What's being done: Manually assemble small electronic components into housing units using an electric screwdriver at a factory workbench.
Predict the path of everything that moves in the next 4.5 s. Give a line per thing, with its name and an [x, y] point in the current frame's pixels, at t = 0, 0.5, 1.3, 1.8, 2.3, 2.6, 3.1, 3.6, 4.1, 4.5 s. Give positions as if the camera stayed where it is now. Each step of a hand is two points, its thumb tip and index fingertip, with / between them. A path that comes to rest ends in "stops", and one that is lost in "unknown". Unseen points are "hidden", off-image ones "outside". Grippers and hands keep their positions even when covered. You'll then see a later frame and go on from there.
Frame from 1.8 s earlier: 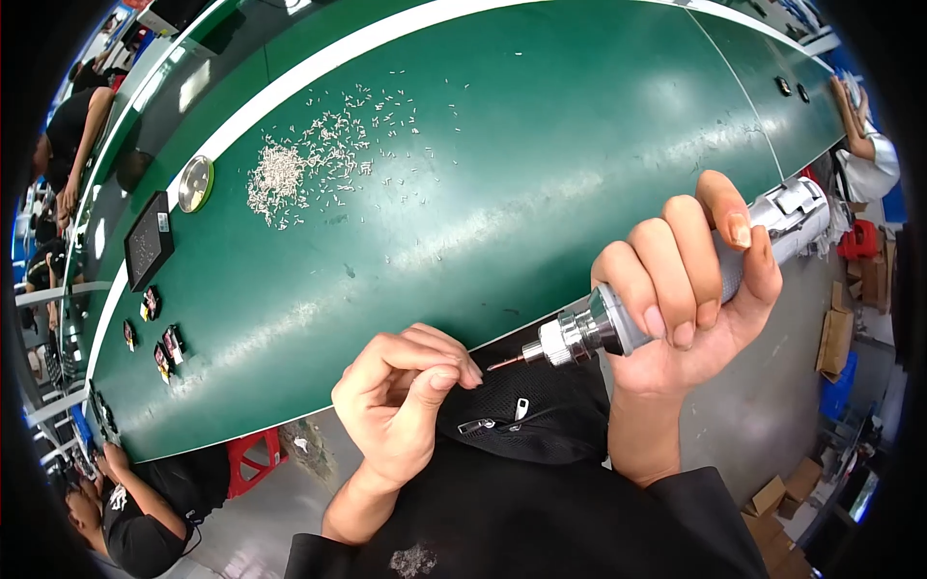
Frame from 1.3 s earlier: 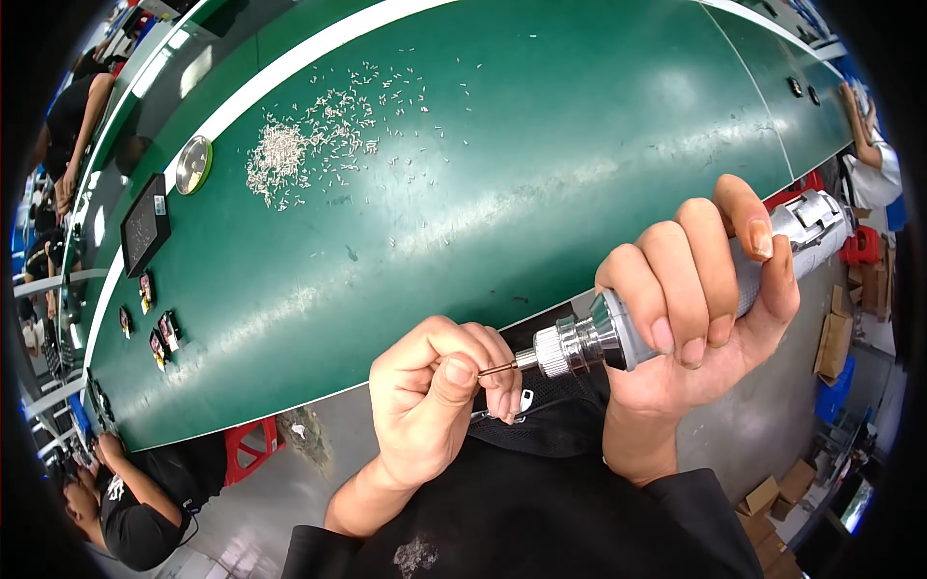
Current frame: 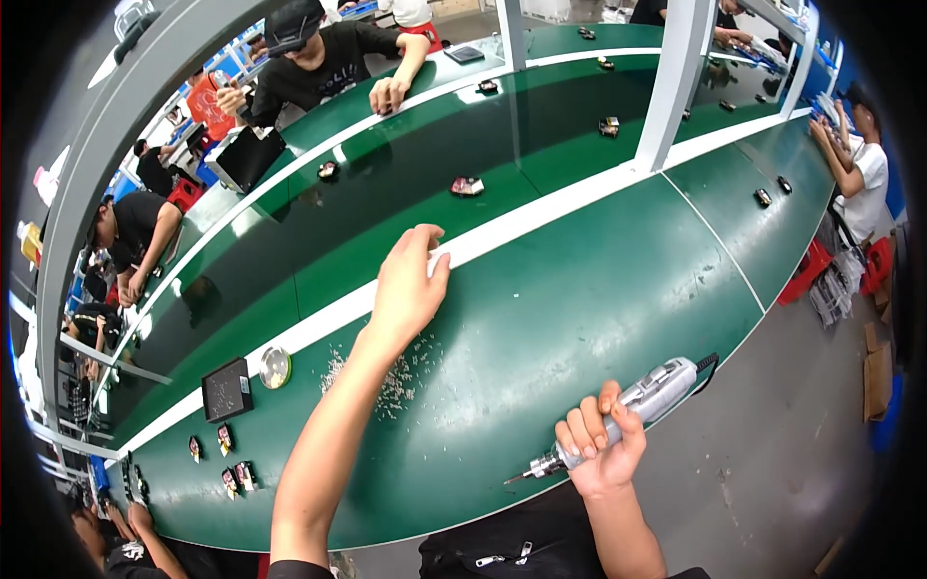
silver electric screwdriver: [616, 420] [615, 413] [622, 462] [610, 467] [615, 458] [636, 472] [680, 427] [651, 416] [643, 414] [655, 412]
small black electronic housing: [466, 187] [456, 187] [557, 451] [560, 455] [562, 458] [564, 460] [553, 458] stops
left hand: [443, 255]/[435, 234] [459, 198]/[454, 179] [545, 458]/[561, 423] [554, 467]/[553, 449] [550, 473]/[549, 455] [551, 489]/[556, 464] [520, 478]/[541, 448] stops
right hand: [622, 403]/[610, 411] [618, 399]/[609, 405] [625, 441]/[616, 450] [602, 447]/[599, 470] [599, 445]/[598, 469] [625, 460]/[619, 469] [670, 420]/[651, 421] [646, 403]/[628, 406] [640, 403]/[618, 409] [568, 428]/[584, 427]

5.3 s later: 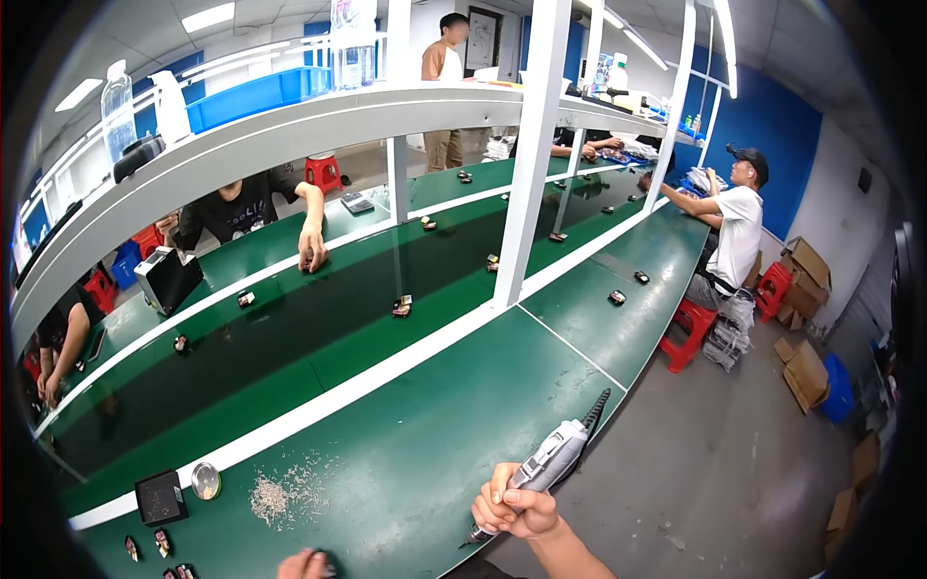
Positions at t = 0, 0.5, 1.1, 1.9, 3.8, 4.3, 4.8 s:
silver electric screwdriver: [533, 478] [508, 477] [507, 484] [515, 480] hidden [521, 486] [519, 495]
small black electronic housing: [327, 565] [187, 543] stops
left hand: outside/[319, 558] [290, 541]/[280, 525] [346, 550]/[346, 543] [348, 563]/[347, 553] [345, 556]/[340, 559] [380, 565]/[376, 564] [383, 567]/outside
right hand: [510, 494]/[504, 500] [507, 465]/[501, 472] [514, 468]/[507, 475] [505, 476]/[498, 481] unknown

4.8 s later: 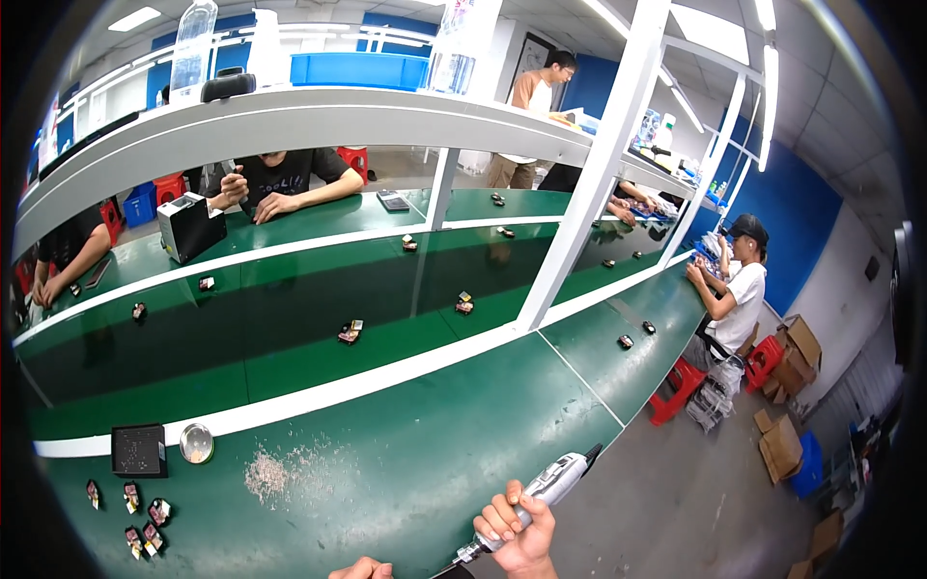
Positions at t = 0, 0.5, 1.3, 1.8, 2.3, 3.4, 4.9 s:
small black electronic housing: [350, 331] [350, 331] [350, 331] [350, 331] [350, 331] [350, 331] [399, 462]
left hand: [381, 564]/[383, 578] [423, 576]/[420, 575] [425, 565]/[433, 574] [427, 565]/[427, 573] [398, 556]/[415, 578] [375, 548]/[395, 550] [384, 471]/[402, 445]
right hand: [523, 496]/[518, 502] [540, 490]/[531, 497] [537, 493]/[526, 500] [536, 497]/[526, 505] [544, 488]/[530, 494] [537, 490]/[525, 497] [508, 502]/[501, 508]

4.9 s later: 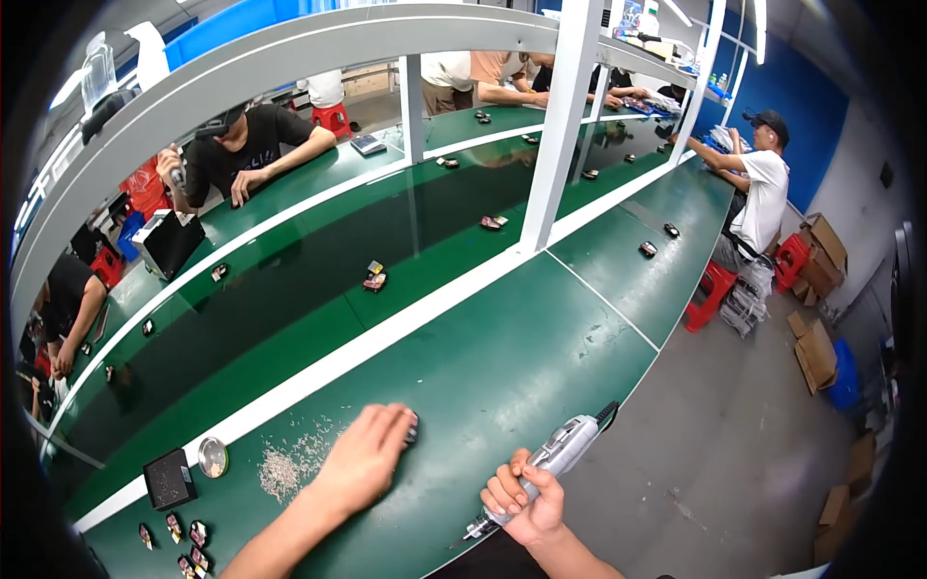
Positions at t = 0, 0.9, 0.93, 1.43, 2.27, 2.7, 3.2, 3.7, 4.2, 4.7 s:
silver electric screwdriver: [536, 475] [524, 511] [525, 511] [529, 504] [544, 465] [532, 469] [528, 476] [573, 477] [521, 468] [534, 472]
small black electronic housing: [410, 428] [476, 500] [476, 500] [477, 500] [477, 509] [477, 510] [471, 511] [410, 533] [209, 553] [209, 553]
left hand: [391, 445]/[403, 414] [458, 520]/[466, 498] [458, 521]/[466, 499] [458, 528]/[471, 503] [450, 532]/[466, 511] [455, 535]/[467, 512] [460, 530]/[468, 511] [408, 553]/[415, 530] [305, 545]/[297, 526] [371, 525]/[372, 521]
right hand: [528, 465]/[521, 473] [508, 511]/[504, 516] [508, 511]/[504, 517] [515, 506]/[506, 511] [566, 438]/[543, 454] [548, 454]/[532, 466] [501, 490]/[507, 487] [585, 480]/[590, 475] [532, 444]/[528, 453] [544, 449]/[538, 460]

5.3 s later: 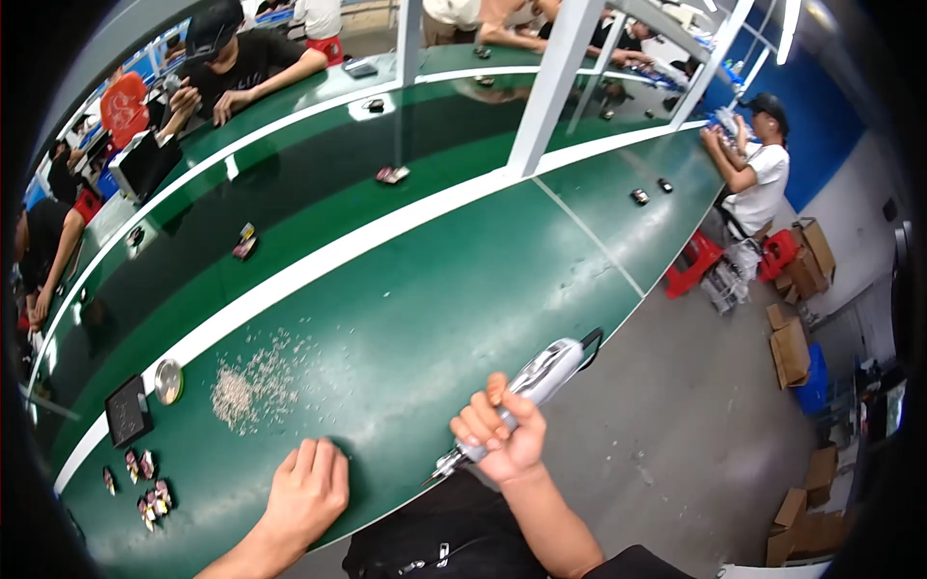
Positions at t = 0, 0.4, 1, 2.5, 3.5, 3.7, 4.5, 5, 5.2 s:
silver electric screwdriver: [517, 402] [520, 405] [545, 433] [501, 416] [514, 434] [518, 450] [505, 452] [524, 398] [510, 399]
small black electronic housing: [245, 242] [245, 242] [245, 242] [245, 242] [380, 386] [429, 436] [440, 454] stops
left hand: [327, 474]/[331, 459] [338, 477]/[342, 469] [415, 498]/[423, 496] [212, 324]/[208, 312] [347, 400]/[378, 359] [404, 462]/[428, 426] [421, 472]/[430, 446] [418, 482]/[428, 453] [416, 482]/[427, 453]
right hand: [510, 391]/[502, 402] [508, 394]/[502, 405] [569, 407]/[554, 420] [517, 385]/[509, 396] [510, 423]/[505, 432] [520, 440]/[511, 450] [494, 455]/[488, 460] [520, 390]/[509, 392] [514, 392]/[502, 386]

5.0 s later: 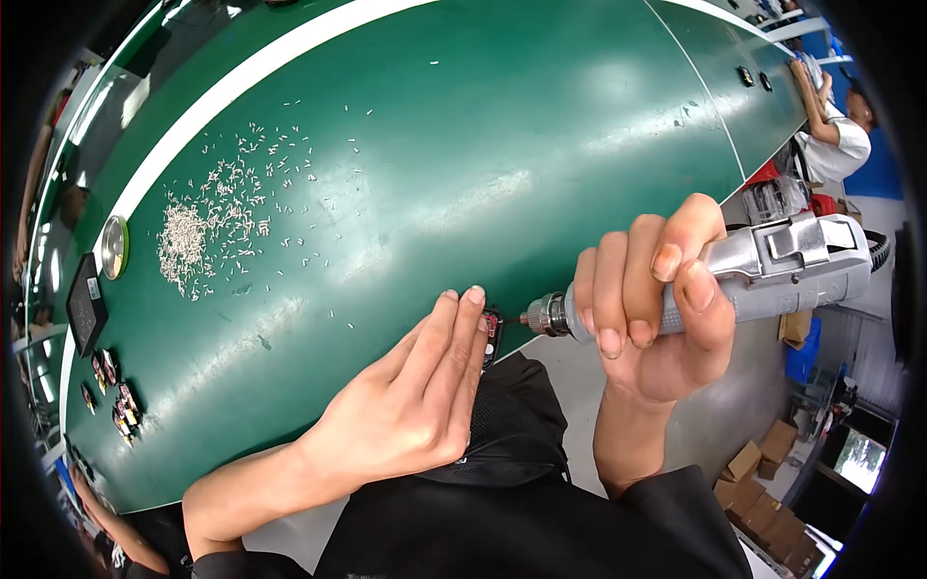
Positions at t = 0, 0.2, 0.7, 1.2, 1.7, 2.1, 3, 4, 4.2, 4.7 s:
silver electric screwdriver: [702, 289] [671, 282] [670, 299] [657, 312] [655, 278] [610, 266] [629, 279] [624, 389] [626, 394] [617, 330]
small black electronic housing: [491, 334] [486, 332] [490, 333] [468, 333] [104, 385] [97, 434] stops
left hand: [442, 367]/[464, 325] [438, 367]/[462, 325] [444, 372]/[463, 324] [439, 361]/[459, 320] [126, 407]/[99, 388] [206, 364]/[189, 336] [318, 328]/[306, 336] [385, 437]/[420, 458] [397, 425]/[420, 453] [392, 390]/[404, 383]
right hand: [700, 272]/[672, 267] [678, 269]/[663, 253] [674, 288]/[634, 289] [576, 340]/[585, 320] [692, 265]/[675, 262] [641, 234]/[624, 241] [654, 249]/[640, 254] [734, 329]/[708, 351] [733, 340]/[704, 362] [688, 276]/[665, 289]

